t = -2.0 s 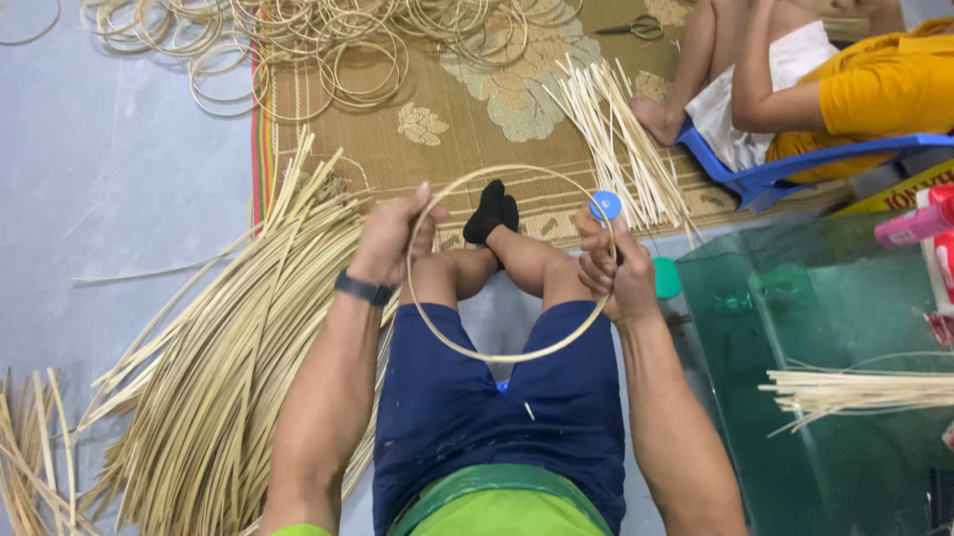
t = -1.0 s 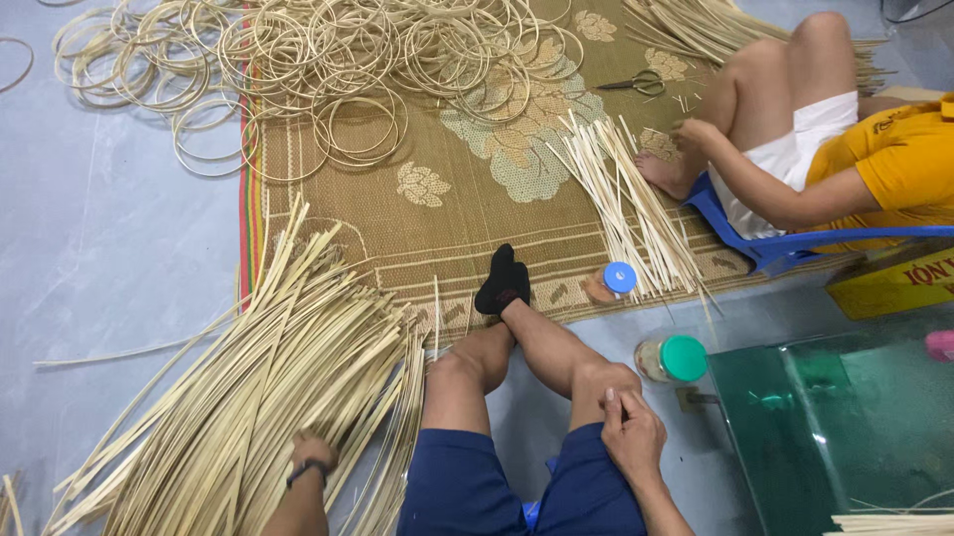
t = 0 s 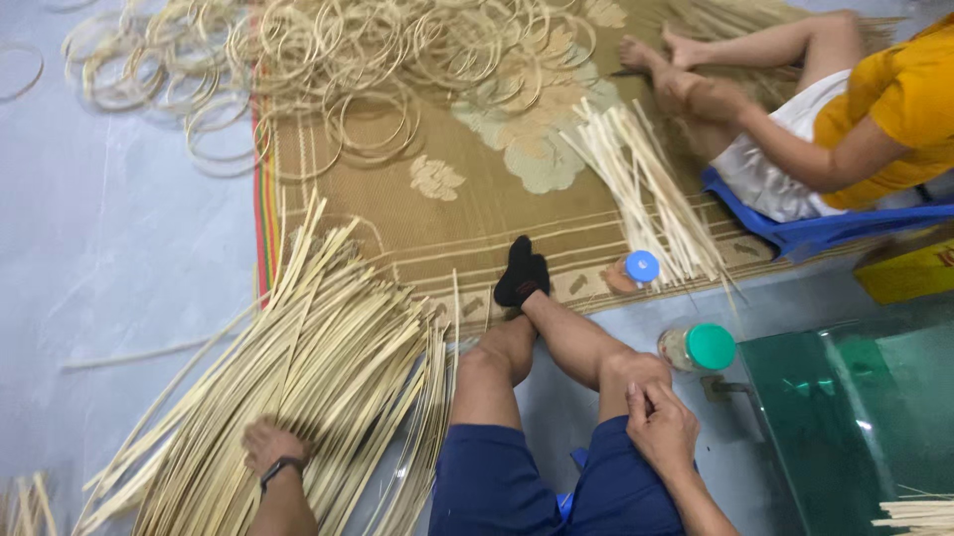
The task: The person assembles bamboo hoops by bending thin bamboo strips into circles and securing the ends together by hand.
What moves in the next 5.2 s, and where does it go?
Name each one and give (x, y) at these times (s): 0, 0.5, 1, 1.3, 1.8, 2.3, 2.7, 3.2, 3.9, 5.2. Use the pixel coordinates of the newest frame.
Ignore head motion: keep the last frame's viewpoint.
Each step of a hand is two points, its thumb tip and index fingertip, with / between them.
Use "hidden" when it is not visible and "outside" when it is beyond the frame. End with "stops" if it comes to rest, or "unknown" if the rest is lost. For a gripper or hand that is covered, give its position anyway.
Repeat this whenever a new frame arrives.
long flat bamboo strip: hidden (297, 401) (315, 446) (295, 448) (301, 455) (432, 528) (706, 492) outside outside (609, 443)
left hand: (313, 438)/(259, 413) (290, 440)/(284, 429) (326, 471)/(311, 453) (288, 461)/(272, 449) (293, 470)/(278, 479) outside/(453, 526) (292, 525)/(294, 521) (371, 491)/(385, 499) (580, 504)/(564, 509) (546, 479)/(559, 482)
right hand: (632, 387)/(641, 398) (636, 391)/(646, 401) (627, 386)/(639, 402) (626, 387)/(628, 396) (608, 392)/(608, 395) (789, 396)/(792, 378) outside (734, 451)/(740, 438) outside (729, 530)/(759, 504)

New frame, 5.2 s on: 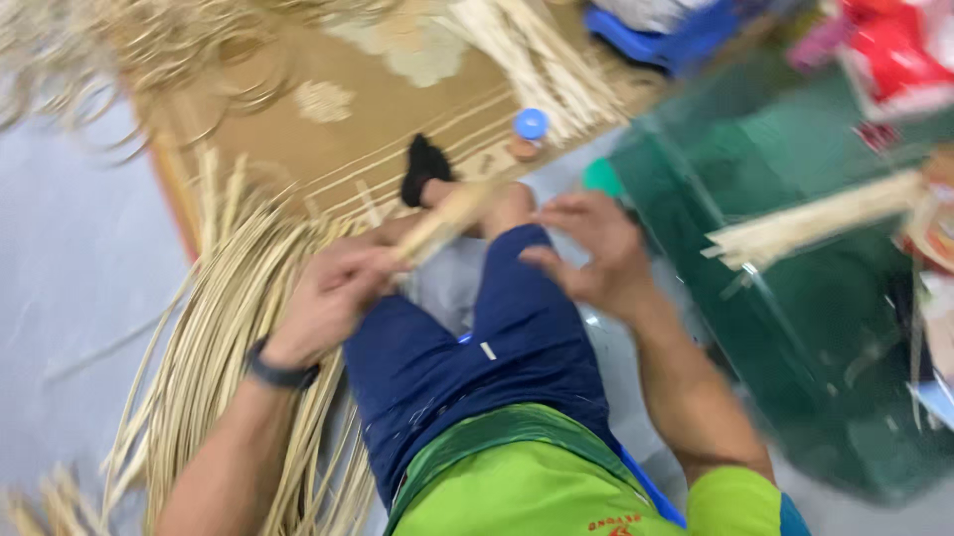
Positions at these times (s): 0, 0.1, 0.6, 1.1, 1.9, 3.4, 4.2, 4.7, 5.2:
long flat bamboo strip: (440, 226) (406, 232) (381, 256) (356, 252) (368, 203) (384, 250) (484, 277) (387, 236) (451, 267)
thin bamboo binding strip: hidden hidden hidden (943, 246) (407, 258) (394, 272) (444, 298) (384, 356) (419, 266)
left hand: (388, 266)/(407, 271) (363, 263)/(379, 269) (325, 290)/(342, 288) (293, 291)/(314, 292) (364, 276)/(379, 268) (404, 285)/(409, 278) (448, 319)/(460, 315) (404, 283)/(407, 276) (445, 333)/(454, 327)
right hand: (535, 255)/(541, 220) (650, 194)/(661, 180) (861, 223)/(865, 225) (922, 280)/(939, 277) (430, 270)/(430, 261) (433, 258)/(432, 237) (426, 219)/(410, 249) (412, 347)/(406, 343) (423, 256)/(417, 253)

